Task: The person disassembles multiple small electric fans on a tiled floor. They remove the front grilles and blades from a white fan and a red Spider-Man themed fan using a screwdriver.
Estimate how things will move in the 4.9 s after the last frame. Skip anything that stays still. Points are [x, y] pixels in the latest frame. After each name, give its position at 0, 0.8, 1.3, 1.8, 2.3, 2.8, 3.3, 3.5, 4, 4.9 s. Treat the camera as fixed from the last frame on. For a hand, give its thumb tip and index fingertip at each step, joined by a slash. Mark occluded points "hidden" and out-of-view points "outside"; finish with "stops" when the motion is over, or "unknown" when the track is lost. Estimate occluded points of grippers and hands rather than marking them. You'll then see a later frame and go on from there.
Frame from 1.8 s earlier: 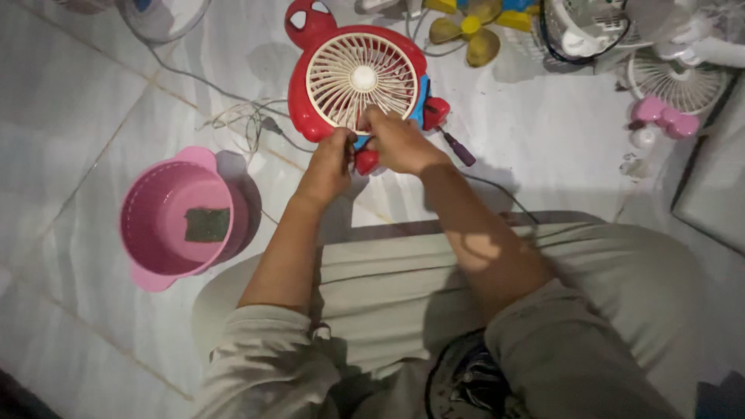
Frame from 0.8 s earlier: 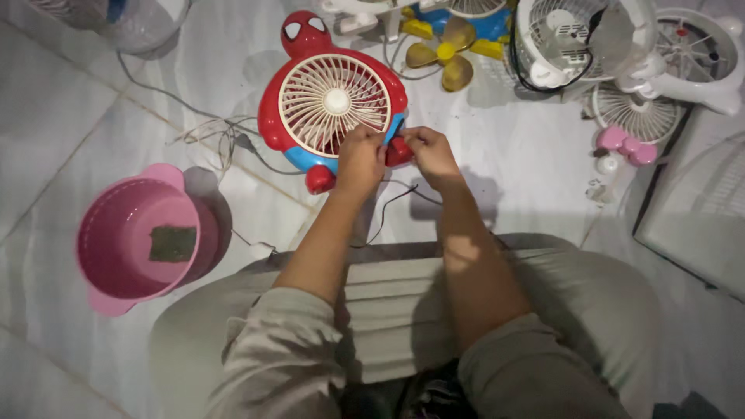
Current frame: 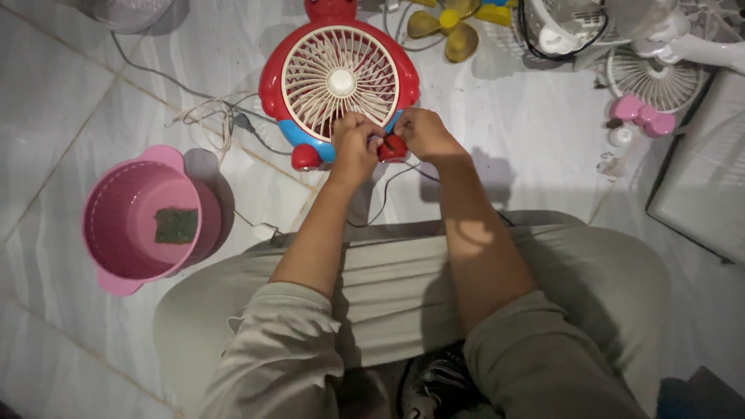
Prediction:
red Spider-Man fan body: [339, 84] [338, 81] [333, 80] [338, 69] [322, 75] [318, 77] [321, 77] [315, 82] [309, 108] [290, 100]
cream round front grille: [340, 85] [339, 82] [333, 80] [338, 70] [314, 73] [302, 71] [309, 74] [299, 81] [277, 102] hidden
small cream grille cap: [341, 81] [339, 78] [333, 76] [339, 66] [309, 69] [295, 65] [304, 70] [293, 77] [287, 103] hidden
purple-handled screwdriver: [431, 137] [431, 137] [431, 137] [431, 137] [431, 137] [431, 137] [431, 137] [431, 137] [423, 128] [393, 101]
black twist tie: [390, 130] [389, 130] [437, 119] [424, 172] stops
left hand: [378, 142]/[380, 135] [371, 142]/[372, 137] [373, 136]/[379, 122] [370, 155]/[367, 123] [357, 137]/[344, 112] [346, 133]/[327, 101] [341, 148]/[330, 113] [302, 154]/[295, 131] [390, 60]/outside [273, 105]/outside
right hand: [401, 129]/[400, 130] [395, 124]/[394, 122] [457, 111]/[453, 112] [401, 111]/[391, 117] [391, 105]/[376, 107] [379, 109]/[374, 107] [369, 114]/[380, 96] [340, 149]/[363, 126] [409, 150]/[424, 132] [390, 123]/[376, 95]

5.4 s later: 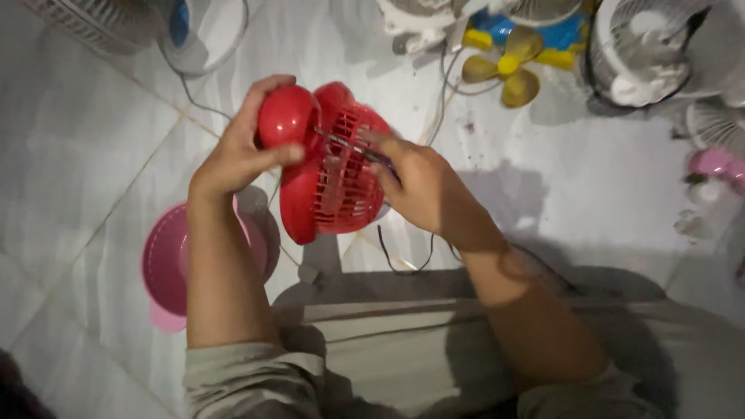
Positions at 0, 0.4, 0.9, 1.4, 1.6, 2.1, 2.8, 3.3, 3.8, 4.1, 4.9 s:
red Spider-Man fan body: [326, 161] [327, 147] [330, 147] [334, 142] [338, 143] [333, 145] [331, 144] [326, 149] [321, 142] [317, 150] [325, 130]
purple-handled screwdriver: [361, 150] [361, 145] [365, 145] [369, 143] [367, 144] [358, 149] [358, 151] [473, 154] hidden hidden [474, 179]
left hand: [302, 157]/[289, 82] [266, 109]/[278, 76] [274, 112]/[288, 83] [275, 107]/[285, 78] [279, 104]/[290, 77] [282, 105]/[293, 81] [268, 96]/[286, 81] [263, 89]/[279, 71] [269, 54]/[261, 39] [284, 53]/[268, 40] [292, 94]/[232, 34]
right hand: [375, 168]/[364, 140] [357, 171]/[356, 144] [363, 171]/[360, 145] [368, 169]/[364, 141] [367, 172]/[369, 142] [357, 181]/[375, 158] [368, 174]/[371, 155] [476, 162]/[483, 155] [373, 123]/[379, 79] [306, 75]/[296, 36] [316, 2]/[306, 6]

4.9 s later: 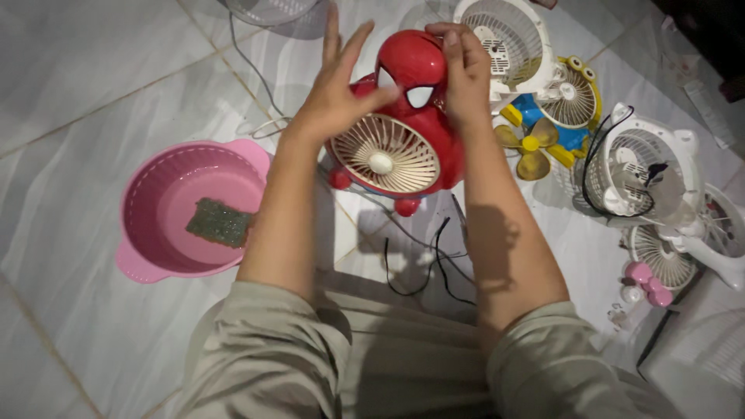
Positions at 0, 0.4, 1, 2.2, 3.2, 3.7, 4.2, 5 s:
red Spider-Man fan body: [398, 130] [407, 130] [380, 137] [370, 135] [368, 135] [358, 122] stops
cream round front grille: [383, 156] [405, 158] [395, 150] [389, 150] [393, 147] [383, 136] [380, 136] [376, 138]
small cream grille cap: [381, 162] [404, 167] [395, 153] [390, 159] [392, 158] [405, 167] [416, 175] [416, 175]
left hand: [399, 91]/[374, 24] [381, 122]/[359, 99] [403, 112]/[365, 65] [381, 147]/[345, 90] [379, 147]/[345, 87] [368, 137]/[327, 76] [376, 123]/[331, 82] [372, 118]/[327, 82]
right hand: [450, 35]/[433, 34] [438, 36]/[423, 42] [404, 140]/[403, 148] [392, 155]/[400, 149] [388, 162]/[400, 151] [410, 169]/[418, 152] [372, 155]/[384, 135] [371, 159]/[380, 136]

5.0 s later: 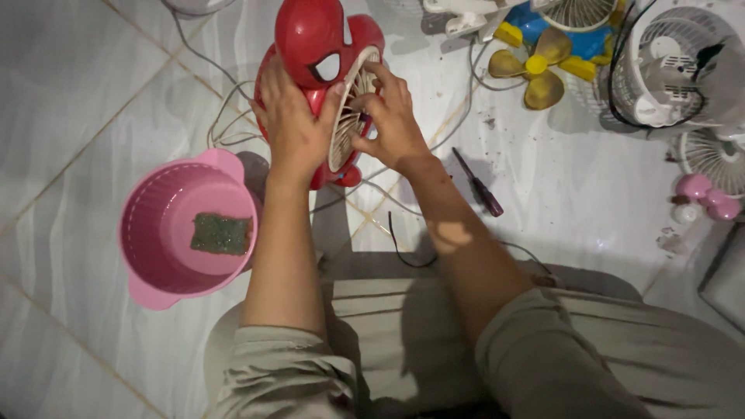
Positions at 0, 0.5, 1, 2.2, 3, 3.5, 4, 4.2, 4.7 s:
red Spider-Man fan body: [320, 99] [322, 101] [323, 99] [321, 97] [332, 97] [335, 102] [315, 94] [326, 99] [330, 103]
cream round front grille: [352, 109] [356, 112] [354, 112] [352, 115] [359, 115] [369, 116] [421, 87] [445, 110] [438, 113]
left hand: [340, 88]/[277, 54] [345, 100]/[280, 52] [347, 94]/[284, 49] [336, 98]/[281, 46] [332, 102]/[300, 53] [316, 110]/[305, 67] [309, 103]/[289, 56] [312, 107]/[284, 64] [316, 115]/[288, 57]
right hand: [352, 136]/[355, 107] [380, 106]/[384, 90] [360, 108]/[360, 87] [354, 124]/[360, 98] [375, 129]/[373, 109] [368, 147]/[375, 110] [407, 143]/[423, 130] [439, 142]/[457, 140] [454, 152]/[457, 148]

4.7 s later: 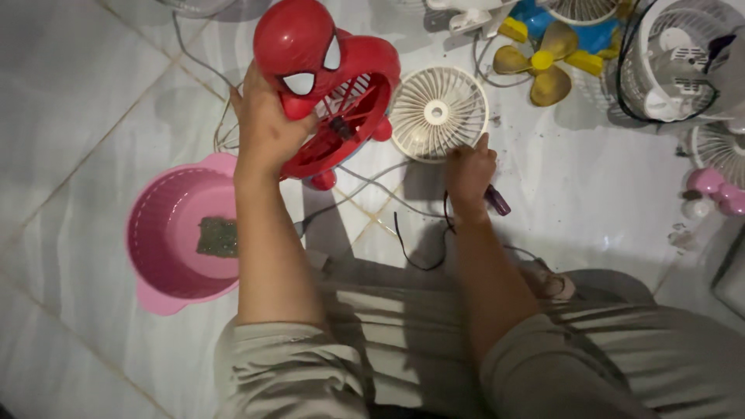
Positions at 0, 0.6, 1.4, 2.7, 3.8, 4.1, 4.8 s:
red Spider-Man fan body: [329, 102] [297, 91] [302, 92] [316, 108] [323, 102] stops
cream round front grille: [438, 113] [415, 97] [404, 103] stops
purple-handled screwdriver: [494, 197] [494, 197] [494, 197] [386, 161] [387, 140] [388, 142] [385, 136]
left hand: [315, 114]/[287, 56] [276, 102]/[242, 57] [265, 71]/[253, 48] [285, 105]/[264, 70] [309, 101]/[286, 64] [312, 103]/[288, 64] [313, 99]/[289, 59]
right hand: [455, 153]/[457, 148] [414, 149]/[418, 131] [307, 141]/[329, 88] [392, 162]/[373, 148] [398, 155]/[397, 150] [387, 152]/[398, 147] [394, 142]/[403, 144]

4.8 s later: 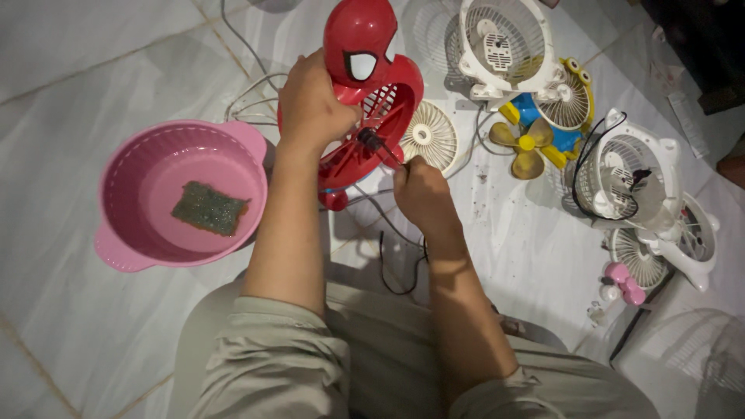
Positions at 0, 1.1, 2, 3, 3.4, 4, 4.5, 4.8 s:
purple-handled screwdriver: [393, 159] [398, 159] [396, 178] [381, 171] [398, 173] [390, 171] stops
left hand: [353, 106]/[346, 65] [353, 100]/[343, 63] [359, 104]/[349, 62] [361, 105]/[350, 62] [336, 107]/[324, 70] stops
right hand: [399, 167]/[407, 170] [403, 161]/[409, 165] [383, 136]/[379, 149] [384, 132]/[377, 142] [398, 187]/[394, 170] [399, 181]/[391, 172] [400, 180]/[391, 175] [405, 177]/[398, 185]

